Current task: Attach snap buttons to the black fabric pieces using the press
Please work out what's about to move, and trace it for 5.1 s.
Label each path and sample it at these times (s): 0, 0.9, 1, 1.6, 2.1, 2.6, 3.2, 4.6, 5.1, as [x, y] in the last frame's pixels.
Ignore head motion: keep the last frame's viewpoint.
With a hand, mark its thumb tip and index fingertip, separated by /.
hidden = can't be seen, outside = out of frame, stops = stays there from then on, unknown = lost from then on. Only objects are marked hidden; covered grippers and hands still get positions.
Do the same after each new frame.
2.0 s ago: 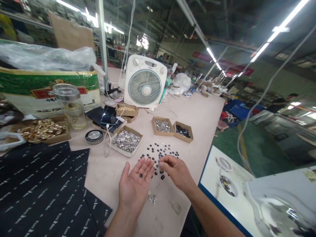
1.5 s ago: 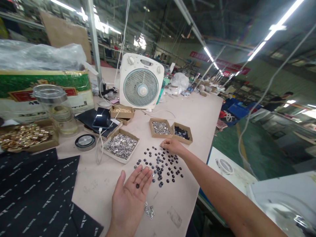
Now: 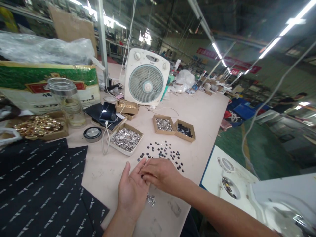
left hand: [132, 163]/[144, 159] [133, 162]/[145, 158] [132, 162]/[145, 159] [133, 164]/[146, 160] [136, 165]/[147, 162] stops
right hand: [144, 176]/[142, 177] [164, 139]/[166, 142] [164, 140]/[165, 143] [164, 138]/[165, 141] [181, 128]/[182, 130] [181, 131]/[179, 132] [166, 143]/[166, 145] [169, 139]/[169, 142] [162, 142]/[164, 145]

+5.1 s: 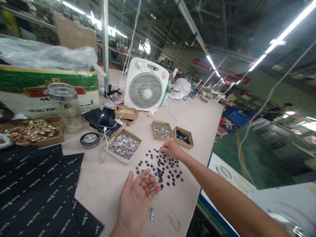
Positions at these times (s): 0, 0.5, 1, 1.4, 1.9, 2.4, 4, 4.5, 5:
left hand: [135, 173]/[148, 172] [135, 173]/[148, 171] [135, 173]/[148, 172] [134, 173]/[147, 171] [126, 174]/[139, 168] [130, 176]/[145, 171] unknown
right hand: [161, 149]/[163, 153] [160, 150]/[163, 153] [160, 149]/[163, 153] [175, 142]/[175, 144] [196, 125]/[195, 128] outside outside outside unknown

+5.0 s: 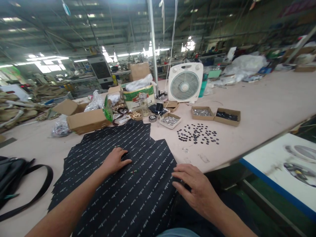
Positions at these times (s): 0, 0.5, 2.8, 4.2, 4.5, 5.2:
right hand: [176, 183]/[171, 176] [161, 197]/[156, 184] unknown

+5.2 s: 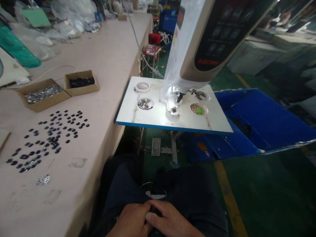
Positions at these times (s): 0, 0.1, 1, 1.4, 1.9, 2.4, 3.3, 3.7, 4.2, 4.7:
black printed fabric piece: hidden hidden [149, 222] [144, 214] [141, 210] [145, 202] [128, 220] outside outside outside
left hand: [149, 219]/[154, 213] [149, 218]/[152, 211] [149, 221]/[147, 218] [143, 219]/[142, 212] [137, 216]/[140, 205] [139, 201]/[142, 197] [100, 189]/[108, 186] [92, 231]/[110, 217] outside outside
right hand: [149, 215]/[146, 214] [148, 215]/[144, 213] [153, 222]/[157, 225] [145, 222]/[145, 223] [141, 221]/[138, 216] [148, 205]/[145, 204] [161, 189]/[154, 189] outside outside outside

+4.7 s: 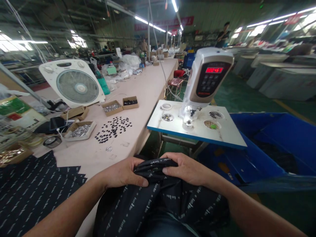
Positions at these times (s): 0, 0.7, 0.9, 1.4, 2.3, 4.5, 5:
black printed fabric piece: [158, 186] [157, 181] [160, 194] [161, 192] [158, 190] hidden [167, 188]
left hand: [148, 186]/[152, 178] [145, 175]/[150, 175] [145, 200]/[153, 197] [151, 190]/[155, 191] [153, 182]/[155, 191] unknown
right hand: [164, 171]/[159, 166] [168, 172]/[159, 169] [173, 188]/[164, 188] [172, 185]/[167, 184] [161, 177]/[164, 182] [133, 120]/[133, 122] [160, 165]/[162, 165]

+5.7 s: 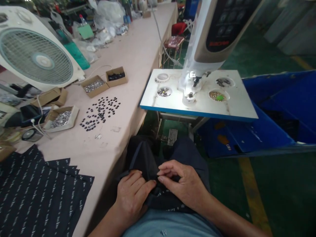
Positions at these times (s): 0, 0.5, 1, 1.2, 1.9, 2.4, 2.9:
black printed fabric piece: [159, 196] [154, 192] [152, 192] [151, 192] [152, 184] [154, 175] [155, 172]
metal-backed snap button: [158, 176] [153, 176] [152, 178] [151, 179] hidden hidden hidden
left hand: [146, 189]/[156, 184] [143, 187]/[150, 183] [142, 186]/[150, 183] [143, 185]/[150, 184] [149, 183]/[151, 182] [157, 186]/[151, 187] [156, 180]/[155, 180]
right hand: [161, 178]/[159, 171] [157, 178]/[152, 170] [157, 179]/[151, 175] [159, 181]/[150, 177] [168, 184]/[149, 172] [163, 180]/[148, 169] [159, 173]/[153, 162]

